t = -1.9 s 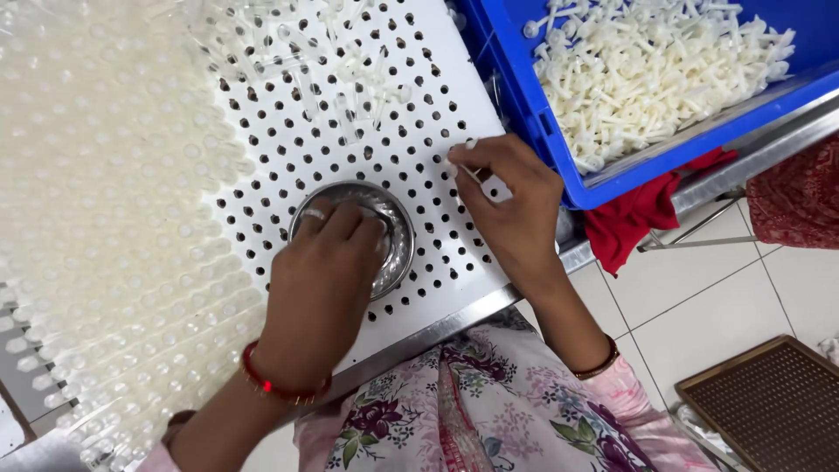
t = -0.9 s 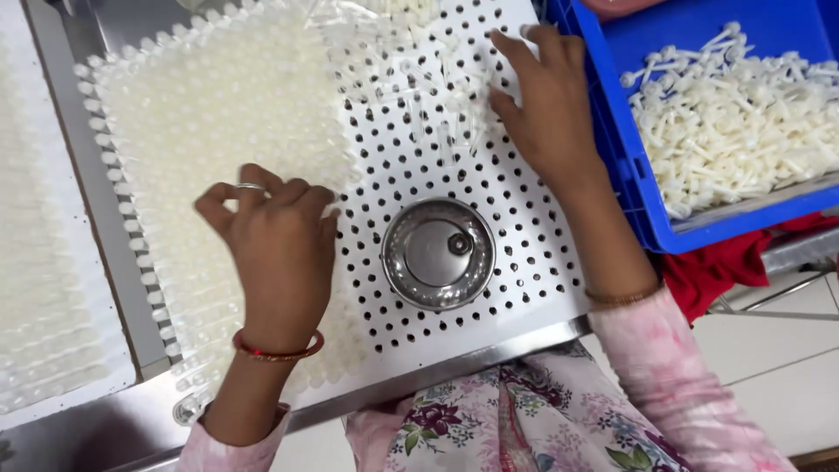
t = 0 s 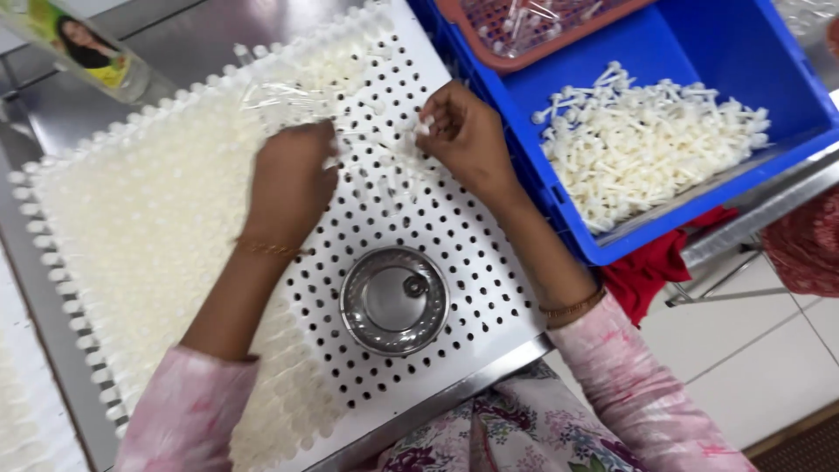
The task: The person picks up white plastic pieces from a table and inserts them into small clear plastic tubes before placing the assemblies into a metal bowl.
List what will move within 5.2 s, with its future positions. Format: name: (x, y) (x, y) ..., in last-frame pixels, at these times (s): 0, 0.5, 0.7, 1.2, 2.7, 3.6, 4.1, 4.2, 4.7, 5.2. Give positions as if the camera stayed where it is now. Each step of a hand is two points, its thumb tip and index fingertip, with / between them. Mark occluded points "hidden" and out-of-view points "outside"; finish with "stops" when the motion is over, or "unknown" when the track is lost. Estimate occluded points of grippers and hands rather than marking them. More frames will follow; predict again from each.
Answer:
clear plastic tube: hidden (403, 289) (417, 274) (410, 270) hidden hidden hidden hidden hidden hidden
white plastic applicator: (423, 128) (495, 221) (492, 237) (462, 272) hidden hidden hidden hidden hidden hidden
clear plastic tube: hidden hidden hidden hidden hidden hidden hidden hidden (362, 276) (403, 291)
white plastic applicator: hidden hidden hidden hidden (410, 175) (424, 161) (457, 209) stops
left hand: (333, 168)/(333, 155) (401, 302)/(401, 283) (415, 288)/(417, 270) (410, 276)/(403, 257) (364, 168)/(345, 163) (354, 180)/(340, 167) (322, 214)/(313, 197) (326, 218)/(313, 203) (376, 281)/(379, 255) (404, 298)/(408, 282)
right hand: (416, 143)/(428, 127) (490, 228)/(493, 216) (495, 242)/(500, 232) (472, 280)/(474, 265) (411, 178)/(409, 165) (424, 164)/(416, 147) (459, 216)/(451, 198) (462, 217)/(455, 199) (463, 214)/(457, 195) (463, 217)/(461, 201)

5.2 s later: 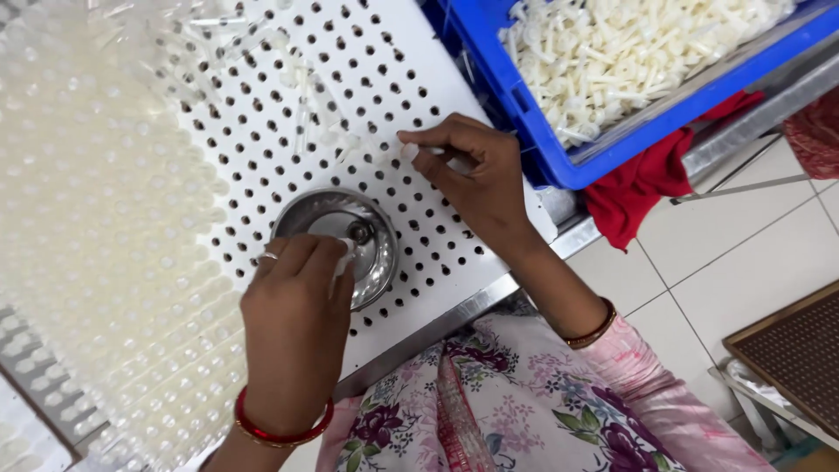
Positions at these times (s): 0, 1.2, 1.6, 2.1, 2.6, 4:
clear plastic tube: (343, 262) (312, 332) (315, 347) (304, 355) (276, 330) hidden
white plastic applicator: (410, 151) (348, 314) (336, 354) (329, 344) (300, 315) hidden
left hand: (347, 269)/(347, 251) (323, 344)/(306, 323) (320, 357)/(304, 346) (306, 364)/(288, 354) (276, 331)/(254, 325) (341, 268)/(344, 249)
right hand: (411, 160)/(404, 140) (374, 310)/(367, 303) (354, 346)/(353, 343) (353, 338)/(352, 336) (349, 314)/(320, 283) (432, 173)/(439, 163)

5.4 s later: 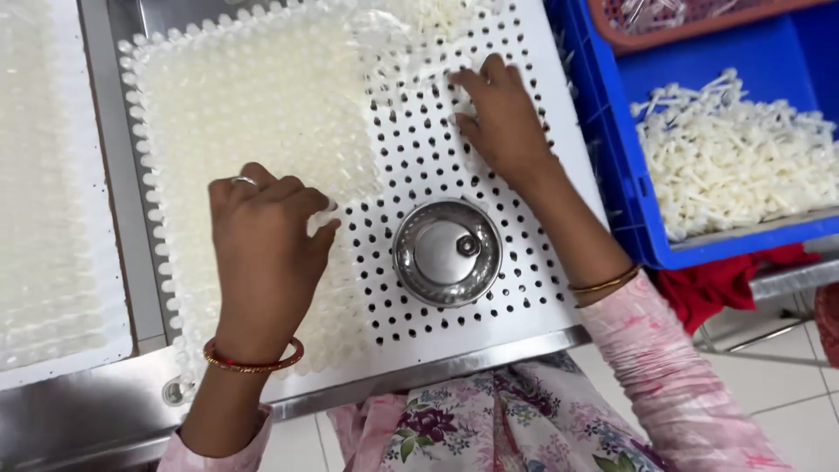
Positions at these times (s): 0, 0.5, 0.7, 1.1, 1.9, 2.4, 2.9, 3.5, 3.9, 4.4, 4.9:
clear plastic tube: hidden hidden hidden hidden hidden (393, 35) (474, 264) (461, 304) (348, 264) (366, 220) hidden
white plastic applicator: hidden (465, 90) (518, 80) (547, 226) (532, 251) (529, 248) (556, 241) (504, 311) (375, 242) (375, 218) hidden
white plastic applicator: hidden hidden hidden hidden hidden hidden hidden hidden hidden (535, 221) (521, 258)
left hand: (334, 224)/(327, 211) (333, 218)/(338, 207) (341, 205)/(350, 193) (393, 22)/(407, 18) (398, 49)/(404, 33) (407, 66)/(404, 38) (459, 280)/(472, 268) (455, 301)/(456, 286) (386, 270)/(366, 260) (366, 225)/(366, 215) (456, 109)/(458, 97)
right hand: (459, 123)/(454, 83) (464, 98)/(467, 85) (519, 78)/(514, 63) (548, 241)/(547, 216) (537, 256)/(544, 246) (537, 255)/(543, 244) (557, 247)/(569, 239) (516, 310)/(526, 305) (498, 240)/(481, 210) (533, 230)/(548, 216) (524, 260)/(539, 250)

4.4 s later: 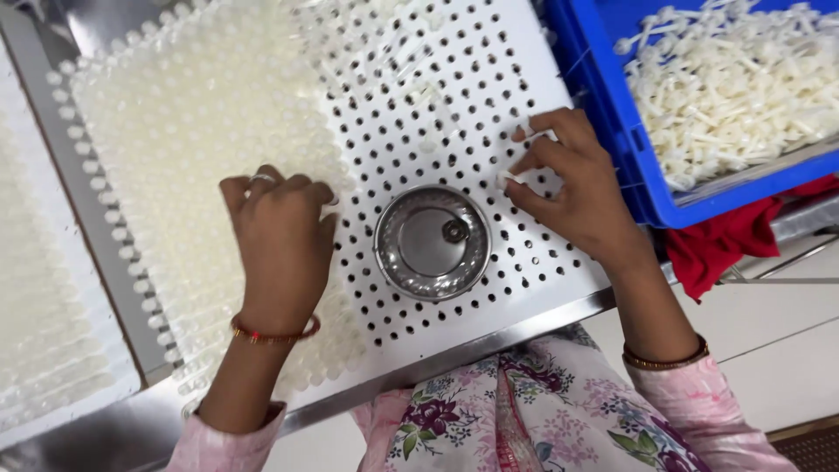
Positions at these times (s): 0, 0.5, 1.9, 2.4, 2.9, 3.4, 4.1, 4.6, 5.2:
clear plastic tube: hidden hidden (407, 271) (301, 231) hidden hidden hidden hidden hidden
white plastic applicator: (506, 180) (503, 219) (431, 264) (319, 218) hidden hidden hidden hidden hidden
clear plastic tube: hidden hidden hidden hidden hidden hidden (446, 260) (426, 289) (408, 321)
white plastic applicator: hidden hidden hidden hidden hidden (512, 182) (521, 221) (485, 277) (450, 314)
left hand: (329, 215)/(327, 205) (409, 68)/(408, 55) (403, 280)/(391, 263) (325, 224)/(309, 216) (330, 167)/(335, 148) (344, 89)/(354, 84) (434, 273)/(441, 263) (432, 303)/(429, 282) (419, 334)/(415, 310)
right hand: (506, 189)/(518, 172) (506, 221)/(520, 207) (455, 261)/(451, 246) (416, 153)/(412, 140) (371, 209)/(357, 186) (512, 200)/(507, 184) (519, 229)/(518, 214) (490, 289)/(499, 282) (481, 324)/(475, 315)

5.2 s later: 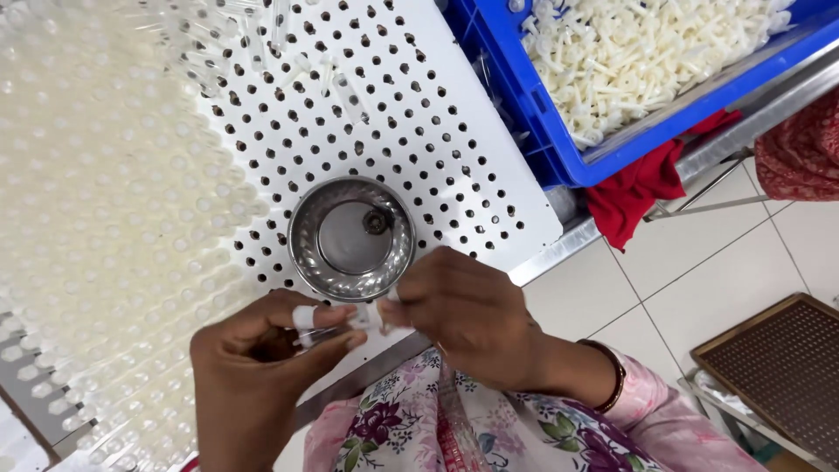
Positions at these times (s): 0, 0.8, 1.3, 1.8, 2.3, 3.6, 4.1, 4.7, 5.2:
red cloth: (634, 189) (653, 173) (637, 268) (573, 233) (534, 246) (675, 190) stops
clear plastic tube: (334, 328) (220, 273) hidden hidden hidden hidden hidden hidden hidden
white plastic applicator: (374, 316) (233, 262) hidden hidden hidden hidden hidden hidden hidden
clear plastic tube: hidden hidden hidden hidden hidden hidden hidden (227, 200) (355, 256)
white plastic applicator: hidden hidden hidden hidden hidden hidden hidden (416, 158) (452, 177)
left hand: (348, 339)/(340, 315) (227, 275)/(217, 261) (454, 264)/(442, 207) (604, 299)/(609, 269) (603, 322)/(609, 320) (253, 444)/(263, 407) outside (277, 208)/(262, 175) (374, 252)/(359, 237)
right hand: (410, 319)/(398, 314) (613, 192)/(641, 189) (664, 276)/(690, 268) (543, 201)/(600, 141) (467, 165)/(447, 100) (544, 115)/(546, 78) outside (415, 165)/(418, 149) (458, 184)/(460, 168)

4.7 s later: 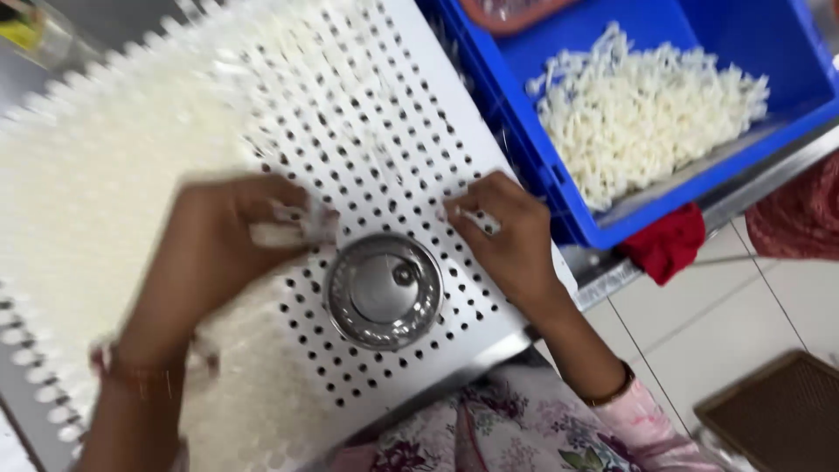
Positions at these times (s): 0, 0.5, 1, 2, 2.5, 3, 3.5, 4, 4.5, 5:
clear plastic tube: (286, 233) (389, 292) (388, 328) (282, 264) hidden hidden hidden hidden hidden hidden
white plastic applicator: (446, 210) (474, 228) (432, 318) (289, 254) hidden hidden hidden hidden hidden hidden
clear plastic tube: hidden hidden hidden hidden hidden hidden (402, 298) (315, 332) hidden hidden
white plastic applicator: hidden hidden hidden hidden (383, 119) (454, 202) (467, 285) (341, 313) hidden hidden
left hand: (327, 243)/(318, 214) (405, 289)/(394, 275) (383, 327)/(381, 317) (288, 271)/(282, 262) (309, 132)/(304, 122) (380, 322)/(391, 305) (405, 307)/(404, 290) (348, 346)/(314, 336) (294, 284)/(292, 293) (262, 159)/(242, 148)
right hand: (445, 216)/(448, 202) (478, 235)/(482, 221) (436, 322)/(445, 312) (390, 128)/(371, 87) (386, 129)/(386, 108) (455, 204)/(469, 194) (481, 297)/(491, 294) (412, 309)/(407, 267) (400, 126)/(387, 88) (345, 40)/outside

